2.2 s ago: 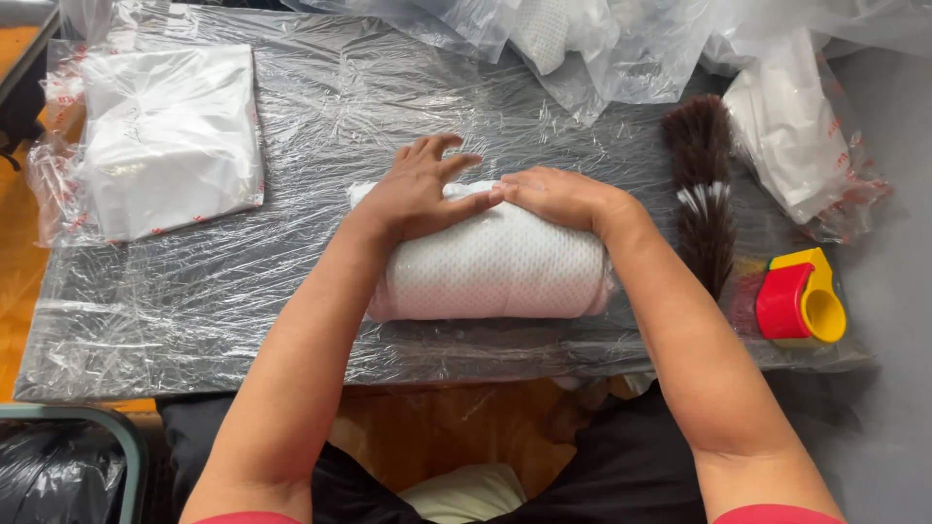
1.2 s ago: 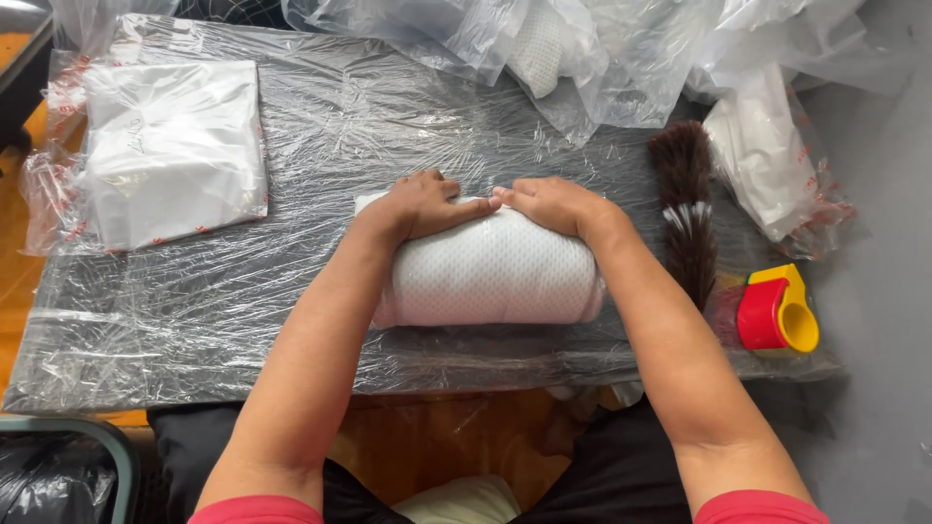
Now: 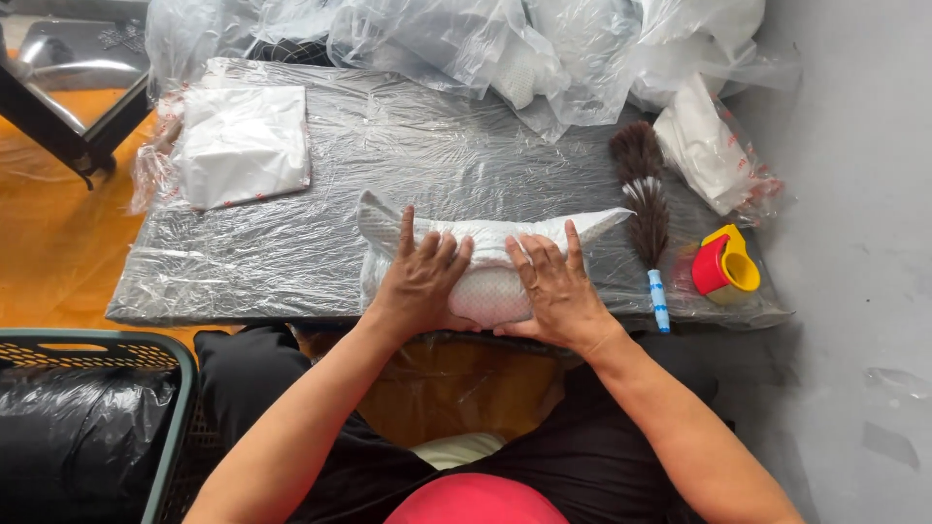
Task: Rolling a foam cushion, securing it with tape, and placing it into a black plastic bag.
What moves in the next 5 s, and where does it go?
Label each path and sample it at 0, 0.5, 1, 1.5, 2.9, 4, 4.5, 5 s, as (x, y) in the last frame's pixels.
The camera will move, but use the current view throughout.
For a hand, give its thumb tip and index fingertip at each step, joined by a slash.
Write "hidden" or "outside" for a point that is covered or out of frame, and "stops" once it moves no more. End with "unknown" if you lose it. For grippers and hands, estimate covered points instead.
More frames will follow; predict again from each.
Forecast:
white rolled foam cushion: (488, 269) (490, 262) (483, 215) (480, 213) (483, 213) (468, 217) (454, 215) (459, 213)
red and yellow tape dispenser: (724, 265) (724, 265) (724, 265) (724, 265) (733, 257) (579, 201) (472, 186) (462, 187)
left hand: (469, 330)/(466, 239) (475, 323)/(470, 239) (466, 276)/(473, 192) (465, 271)/(473, 198) (485, 247)/(502, 210) (466, 235)/(485, 210) (466, 235)/(482, 211) (462, 233)/(471, 201)
right hand: (490, 331)/(509, 239) (497, 320)/(507, 236) (486, 264)/(502, 199) (490, 261)/(499, 197) (705, 268)/(753, 267) (657, 189)/(629, 201) (526, 169)/(521, 185) (501, 166)/(499, 183)

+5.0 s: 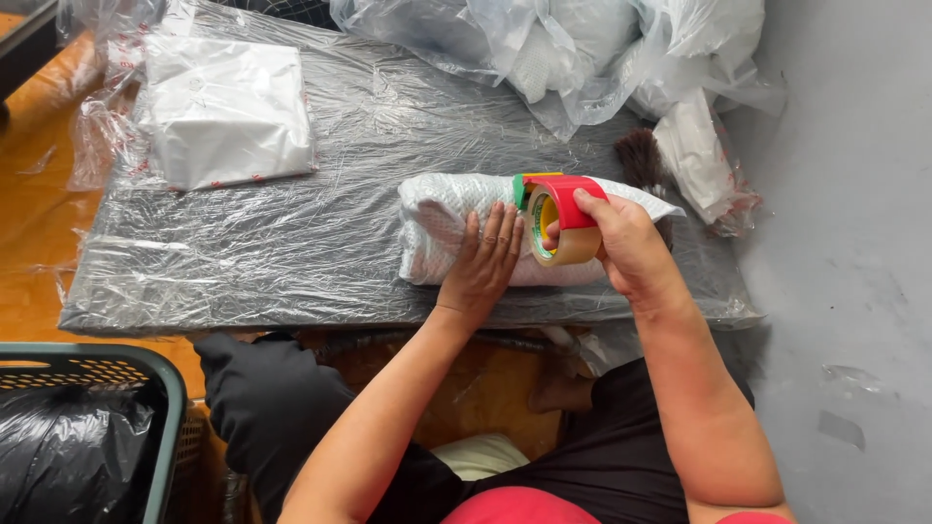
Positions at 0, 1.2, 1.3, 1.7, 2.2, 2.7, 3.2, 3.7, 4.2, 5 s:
white rolled foam cushion: (507, 227) (525, 234) (524, 237) (529, 244) (534, 247) (542, 262) (541, 269) (537, 275) (528, 257) (525, 252)
red and yellow tape dispenser: (561, 218) (555, 348) (557, 354) (560, 384) (540, 382) (533, 390) (533, 393) (531, 390) (553, 390) (695, 260)
left hand: (508, 248)/(523, 216) (503, 247)/(513, 214) (503, 250)/(513, 215) (506, 256)/(515, 223) (506, 269)/(520, 238) (507, 293)/(546, 280) (520, 328)/(541, 289) (512, 313)/(542, 298) (527, 310)/(539, 264) (517, 312)/(534, 242)
right hand: (580, 189)/(567, 204) (568, 369)/(556, 355) (569, 385)/(558, 364) (574, 418)/(560, 392) (551, 417)/(537, 395) (546, 413)/(532, 399) (541, 415)/(529, 399) (540, 407)/(528, 398) (564, 395)/(551, 397) (685, 275)/(703, 277)

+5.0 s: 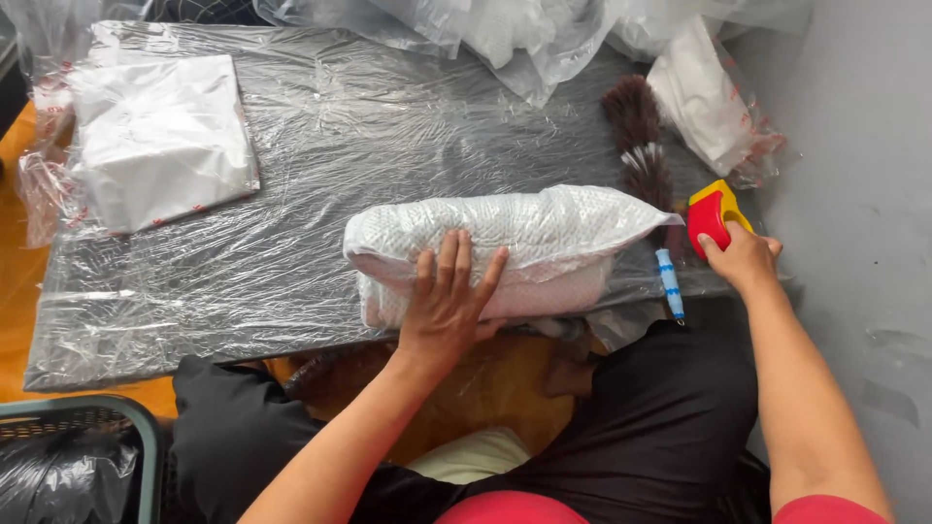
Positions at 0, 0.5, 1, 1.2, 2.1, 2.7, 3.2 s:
white rolled foam cushion: (495, 255) (493, 258) (494, 255) (498, 252) (493, 248) (501, 250) (543, 236)
left hand: (498, 318)/(499, 245) (499, 321)/(506, 251) (501, 327)/(496, 253) (498, 324)/(489, 248) (482, 309)/(480, 219) (451, 250)/(395, 236) (482, 211)/(412, 206)
right hand: (705, 238)/(727, 237) (617, 195)/(622, 155) (475, 251)/(485, 204) (478, 245)/(488, 197) (542, 302)/(590, 210) (563, 222)/(545, 199) (549, 250)/(537, 223)

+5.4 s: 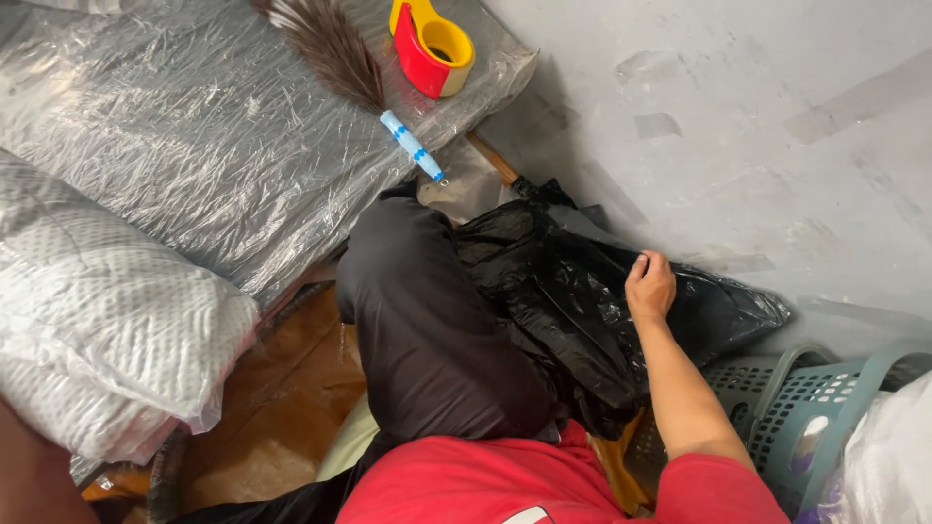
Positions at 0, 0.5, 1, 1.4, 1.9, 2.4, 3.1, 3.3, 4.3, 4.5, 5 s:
white rolled foam cushion: hidden outside outside outside outside outside outside outside outside outside (8, 338)
black plastic bag: (692, 309) (611, 122) outside outside outside outside outside outside outside outside outside
right hand: (642, 256)/(644, 253) (618, 159)/(641, 139) outside outside outside outside outside outside (1, 405)/outside (117, 322)/(55, 228) (102, 305)/(129, 171)

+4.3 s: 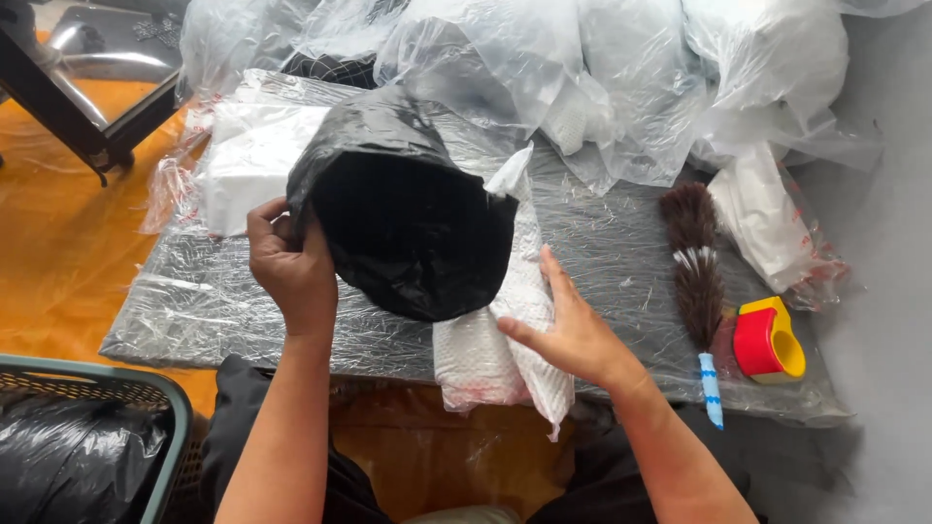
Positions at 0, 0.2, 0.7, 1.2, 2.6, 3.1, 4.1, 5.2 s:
white rolled foam cushion: (498, 327) (506, 301) (528, 299) (568, 308) (483, 386) (492, 356) (501, 346) (493, 360)
black plastic bag: (400, 204) (391, 192) (387, 212) (391, 208) (400, 190) (468, 143) (565, 167) (530, 184)
left hand: (310, 209)/(300, 203) (328, 217)/(316, 207) (382, 233)/(365, 222) (361, 234)/(349, 221) (408, 271)/(391, 255) (440, 300)/(424, 253) (471, 313)/(430, 202) (414, 229)/(421, 223)
right hand: (502, 322)/(547, 249) (533, 328)/(549, 265) (537, 315)/(587, 269) (606, 317)/(607, 285) (546, 414)/(527, 328) (524, 394)/(553, 297) (537, 333)/(577, 248) (585, 276)/(571, 259)

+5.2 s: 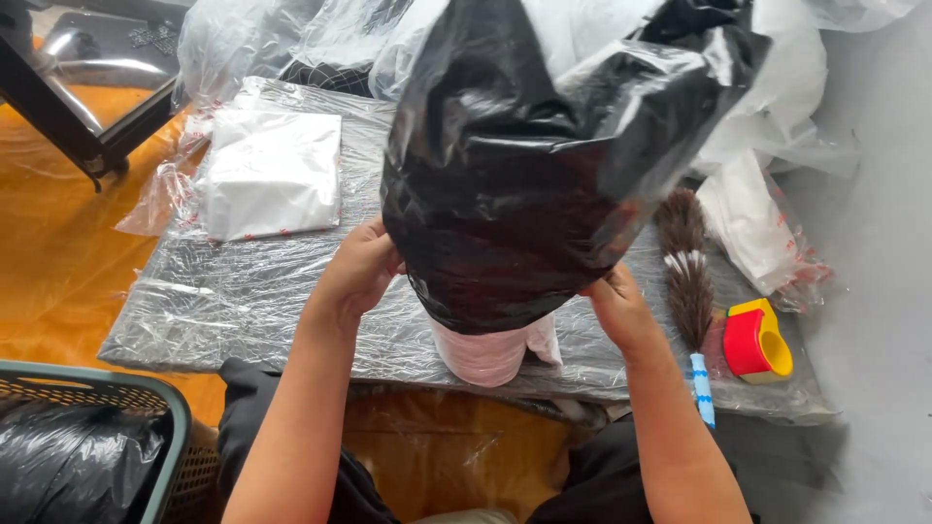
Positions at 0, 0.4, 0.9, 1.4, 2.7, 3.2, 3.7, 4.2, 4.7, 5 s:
white rolled foam cushion: (488, 352) (489, 358) (491, 363) (493, 376) (476, 343) (483, 324) (481, 325) (489, 328) stops
black plastic bag: (524, 182) (498, 187) (508, 210) (499, 254) (473, 210) (484, 220) (481, 222) (483, 226) stops
left hand: (411, 225)/(417, 220) (413, 244)/(413, 235) (426, 242)/(425, 249) (399, 254)/(414, 262) (443, 242)/(420, 256) (490, 302)/(422, 253) (487, 311)/(446, 258) (476, 312)/(438, 272) stops
right hand: (579, 272)/(565, 255) (556, 287)/(542, 263) (566, 274)/(543, 259) (559, 307)/(553, 272) (495, 288)/(535, 262) (510, 284)/(547, 273) (512, 305)/(522, 270) (550, 311)/(545, 273) (549, 315)/(549, 300) (551, 326)/(542, 312)

